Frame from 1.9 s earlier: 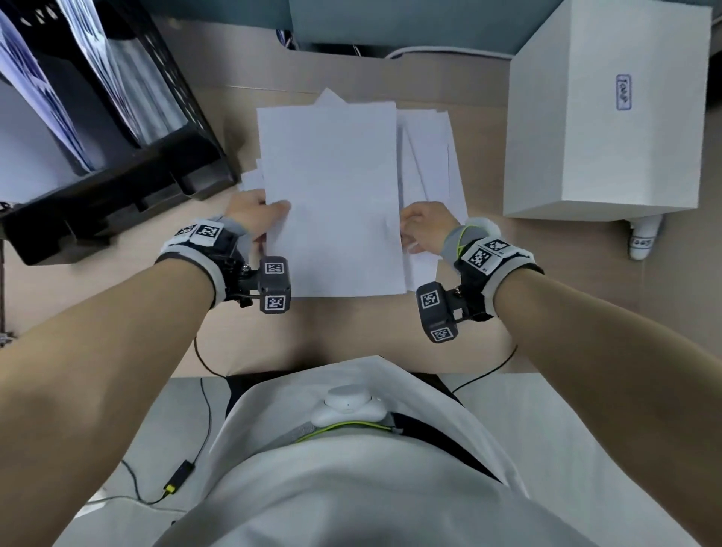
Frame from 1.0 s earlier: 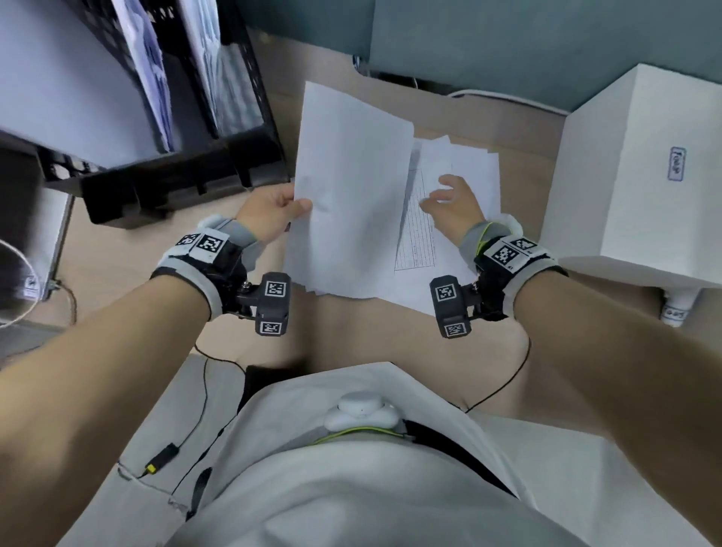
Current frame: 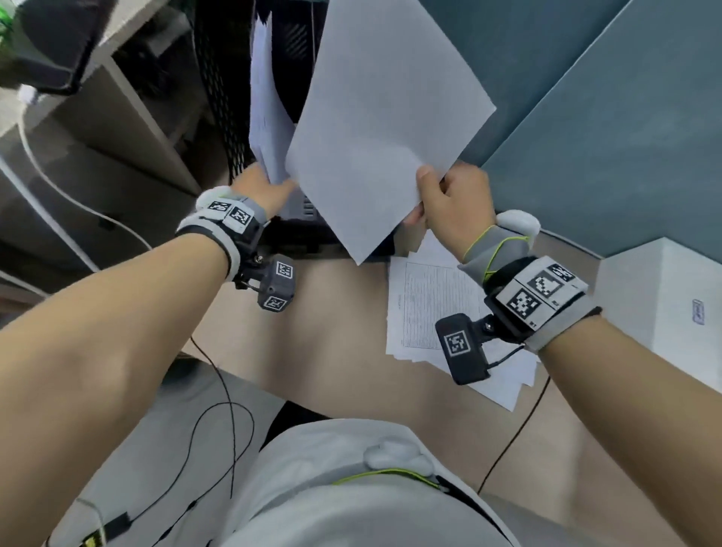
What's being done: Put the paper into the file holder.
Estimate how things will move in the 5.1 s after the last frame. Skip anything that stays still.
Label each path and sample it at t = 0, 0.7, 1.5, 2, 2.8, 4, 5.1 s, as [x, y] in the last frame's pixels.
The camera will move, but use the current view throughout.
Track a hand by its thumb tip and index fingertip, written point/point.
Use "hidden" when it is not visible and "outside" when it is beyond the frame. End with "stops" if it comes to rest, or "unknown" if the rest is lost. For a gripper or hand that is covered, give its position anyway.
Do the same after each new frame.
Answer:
blank white paper sheet: [381, 118] [275, 126] hidden hidden hidden hidden hidden
paper sheet with printed table: [442, 310] [442, 310] [442, 310] [418, 310] [440, 311] [448, 172] [392, 89]
left hand: [296, 179]/[287, 189] [275, 190]/[272, 191] [443, 250]/[441, 255] [402, 282]/[393, 273] [460, 273]/[441, 276] [448, 175]/[446, 198] [365, 184]/[364, 150]
right hand: [429, 169]/[421, 212] [286, 200]/[287, 186] [478, 270]/[464, 265] [508, 340]/[495, 324] [501, 284]/[493, 276] [497, 217]/[489, 228] [422, 127]/[411, 137]

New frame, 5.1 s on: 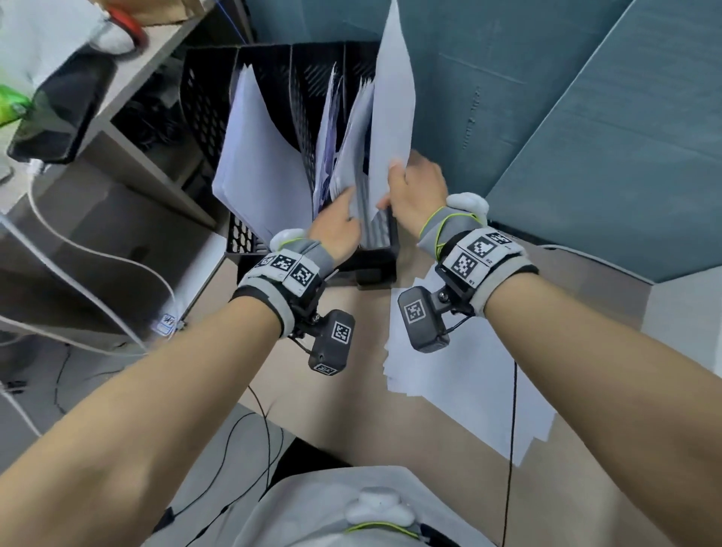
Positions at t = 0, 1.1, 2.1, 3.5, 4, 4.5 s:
blank white paper sheet: [474, 378] [474, 378] [479, 369] [470, 335] [462, 328] [387, 271]
left hand: [347, 219]/[349, 184] [403, 301]/[416, 292] [427, 324]/[415, 328] [433, 311]/[429, 305] [422, 301]/[420, 301] [309, 275]/[315, 281]
right hand: [394, 163]/[387, 173] [500, 340]/[494, 323] [502, 353]/[501, 328] [480, 343]/[468, 331] [514, 347]/[518, 334] [436, 292]/[436, 319]

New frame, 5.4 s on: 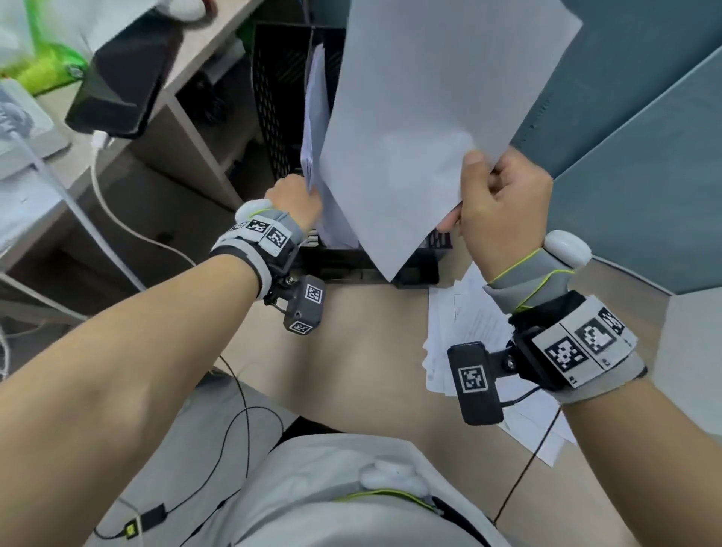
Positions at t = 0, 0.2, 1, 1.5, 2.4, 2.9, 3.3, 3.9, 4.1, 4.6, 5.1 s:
blank white paper sheet: [429, 113] [410, 95] [379, 80] [368, 64] [326, 160] hidden hidden hidden hidden hidden hidden
paper sheet with lines of text: [505, 362] [505, 362] [505, 362] [505, 362] [505, 362] [505, 362] [505, 362] [513, 358] [507, 393] [504, 388] [497, 341]
left hand: [309, 186]/[297, 196] [308, 185]/[300, 196] [313, 188]/[302, 205] [315, 188]/[301, 205] [339, 247]/[333, 269] [478, 291]/[478, 287] [457, 321]/[462, 308] [474, 324]/[464, 324] [468, 342]/[461, 337] [477, 358]/[469, 362] [469, 321]/[456, 329]
right hand: [475, 154]/[467, 190] [452, 135]/[448, 174] [422, 96]/[395, 99] [411, 125]/[402, 144] [377, 252]/[364, 242] [536, 338]/[518, 320] [550, 381]/[530, 363] [554, 369]/[538, 361] [558, 367]/[558, 339] [543, 365]/[556, 378] [563, 332]/[556, 339]

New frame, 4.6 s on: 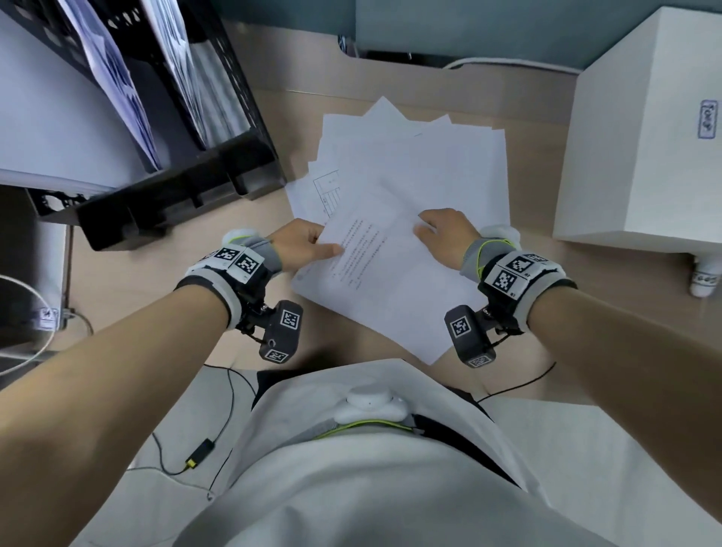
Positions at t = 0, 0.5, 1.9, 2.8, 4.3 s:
paper sheet with lines of text: [389, 265] [378, 217] [337, 242] [263, 166] [73, 45]
left hand: [343, 248]/[334, 257] [334, 207]/[324, 222] [277, 231]/[282, 244] [210, 154]/[243, 194] [96, 159]/[101, 138]
right hand: [421, 226]/[433, 236] [442, 178]/[436, 189] [432, 253]/[426, 250] [277, 194]/[291, 223] [173, 169]/[175, 139]

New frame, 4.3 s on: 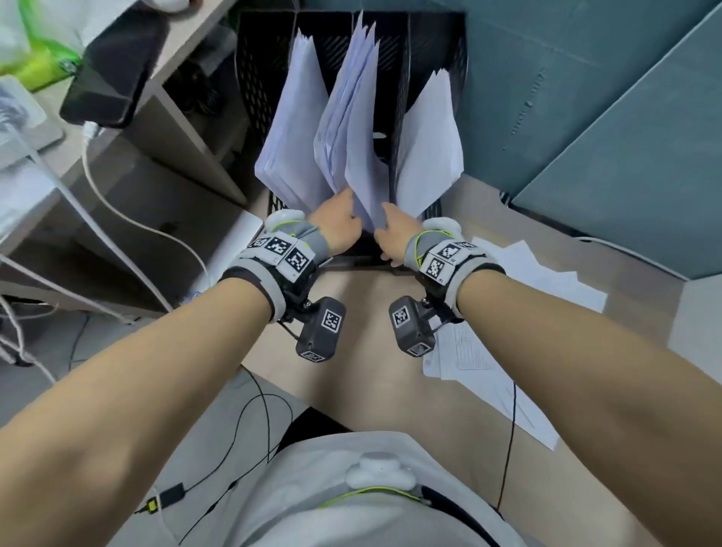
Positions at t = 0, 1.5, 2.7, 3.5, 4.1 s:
blank white paper sheet: hidden [522, 325] [499, 354] [423, 181] [420, 117]
left hand: [351, 215]/[355, 203] [476, 291]/[469, 278] [458, 308]/[462, 310] [313, 211]/[293, 213] [307, 192]/[302, 206]
right hand: [376, 236]/[380, 217] [551, 371]/[535, 358] [562, 368]/[559, 374] [476, 218]/[479, 239] [448, 170]/[444, 198]

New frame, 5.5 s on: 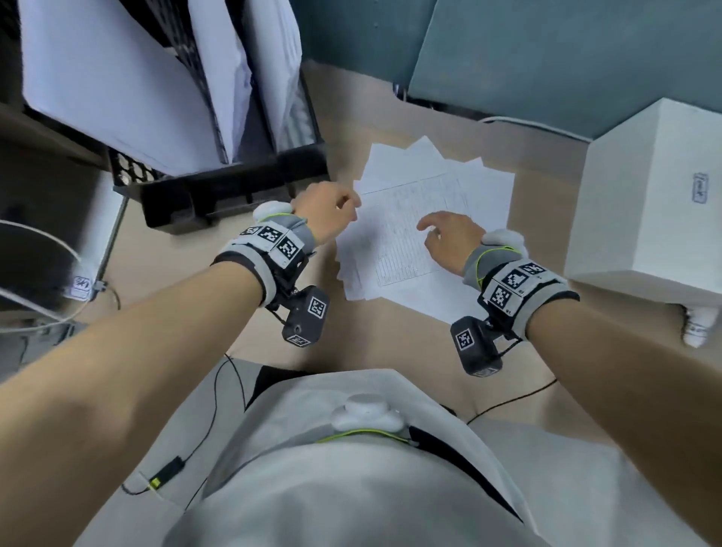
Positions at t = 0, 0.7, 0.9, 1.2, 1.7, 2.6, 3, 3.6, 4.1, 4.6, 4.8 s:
paper sheet with printed table: [408, 231] [408, 231] [408, 231] [406, 232] [407, 229] [404, 180] [389, 189] [370, 117] [355, 49] outside outside
left hand: [349, 204]/[360, 210] [359, 216]/[360, 199] [362, 214]/[357, 189] [364, 205]/[359, 186] [370, 205]/[366, 203] [346, 152]/[317, 166] [307, 121]/[301, 155] [351, 49]/[353, 13] [327, 131]/[311, 99] [275, 112]/[255, 64] [273, 94]/[247, 56]
right hand: [433, 230]/[419, 224] [445, 262]/[440, 245] [440, 266]/[441, 252] [436, 265]/[446, 263] [422, 261]/[437, 265] [479, 147]/[492, 166] [450, 143]/[442, 107] [423, 159]/[422, 166] [423, 78]/[419, 85] outside/[306, 1] [271, 0]/[269, 0]

